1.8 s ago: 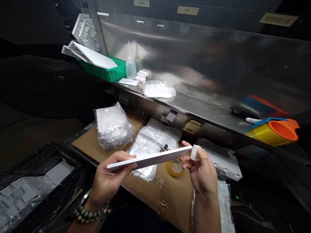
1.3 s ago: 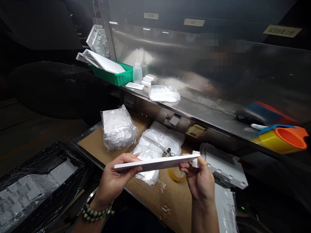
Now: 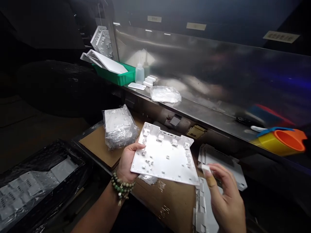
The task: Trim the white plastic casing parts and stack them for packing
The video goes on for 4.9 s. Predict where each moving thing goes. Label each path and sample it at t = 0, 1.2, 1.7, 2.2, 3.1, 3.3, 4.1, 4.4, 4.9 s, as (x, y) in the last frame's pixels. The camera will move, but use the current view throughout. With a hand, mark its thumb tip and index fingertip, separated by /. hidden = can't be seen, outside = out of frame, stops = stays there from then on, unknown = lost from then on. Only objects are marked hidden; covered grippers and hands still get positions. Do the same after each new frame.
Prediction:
white plastic casing: (166, 155) (153, 153) (141, 154) (140, 172) (159, 177) (159, 175) (142, 186) (144, 190) (176, 210)
small white sponge block: (206, 169) (196, 172) (185, 174) (198, 157) (176, 166) (180, 169) (178, 169) stops
left hand: (147, 146)/(151, 133) (138, 147)/(138, 134) (126, 144)/(128, 134) (121, 165)/(121, 146) (156, 186)/(162, 162) (154, 185)/(162, 163) (139, 190)/(143, 158) (128, 182)/(136, 161) (143, 174)/(142, 171)
right hand: (203, 175)/(202, 169) (196, 178)/(193, 173) (192, 179)/(188, 175) (200, 160)/(197, 156) (180, 174)/(180, 168) (179, 174)/(178, 168) (179, 165)/(179, 167) (173, 184)/(166, 183) (202, 228)/(193, 219)

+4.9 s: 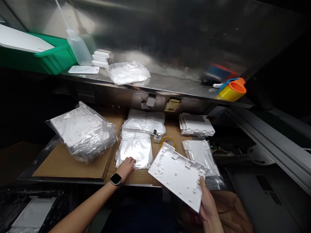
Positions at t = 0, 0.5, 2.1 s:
white plastic casing: (178, 176) (176, 182) hidden
right hand: (199, 176)/(191, 174) (197, 187)/(189, 182) unknown

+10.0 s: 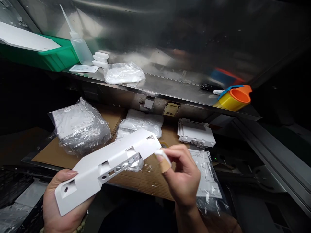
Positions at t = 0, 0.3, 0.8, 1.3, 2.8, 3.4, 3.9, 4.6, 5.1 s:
white plastic casing: (108, 165) (109, 164) (112, 161) (115, 158) (106, 158) (114, 156) (110, 155) (110, 154) (116, 150)
small white sponge block: (162, 156) (156, 155) (139, 157) (143, 153) (98, 184) (134, 163) (110, 182) (83, 188) (174, 143)
right hand: (158, 158)/(158, 154) (153, 154)/(153, 150) (139, 157)/(137, 152) (141, 154)/(139, 151) (103, 180)/(98, 178) (133, 163)/(131, 161) (114, 181)/(110, 177) (89, 194)/(79, 190) (175, 141)/(174, 139)

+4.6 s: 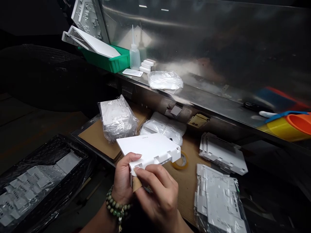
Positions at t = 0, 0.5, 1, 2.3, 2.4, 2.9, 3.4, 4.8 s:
white plastic casing: (149, 150) (152, 147) (151, 158) (165, 158) (163, 159) (159, 147) (158, 147) (144, 163)
small white sponge block: (135, 173) (210, 158) (198, 156) (211, 174) (210, 172) (177, 174) (140, 177) (196, 145)
left hand: (142, 154)/(150, 144) (116, 139)/(133, 132) (105, 143)/(123, 138) (125, 136)/(138, 129) (137, 140)/(148, 136) (143, 134)/(154, 129) (141, 133)/(153, 127) (123, 148)/(130, 139)
right hand: (138, 180)/(133, 174) (213, 156)/(210, 154) (201, 156)/(194, 152) (217, 168)/(209, 164) (216, 168)/(208, 164) (155, 181)/(154, 170) (148, 182)/(144, 173) (205, 149)/(202, 145)

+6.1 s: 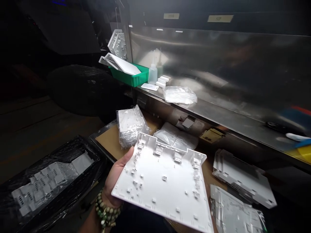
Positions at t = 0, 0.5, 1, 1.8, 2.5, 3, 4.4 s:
white plastic casing: (164, 181) (159, 177) (149, 171) (168, 212) (203, 226) (144, 199) (135, 190)
left hand: (137, 148)/(159, 147) (129, 142)/(154, 144) (128, 136)/(148, 137) (158, 169)/(158, 173) (155, 166)/(154, 164) (159, 163)/(157, 157) (158, 177)/(154, 176)

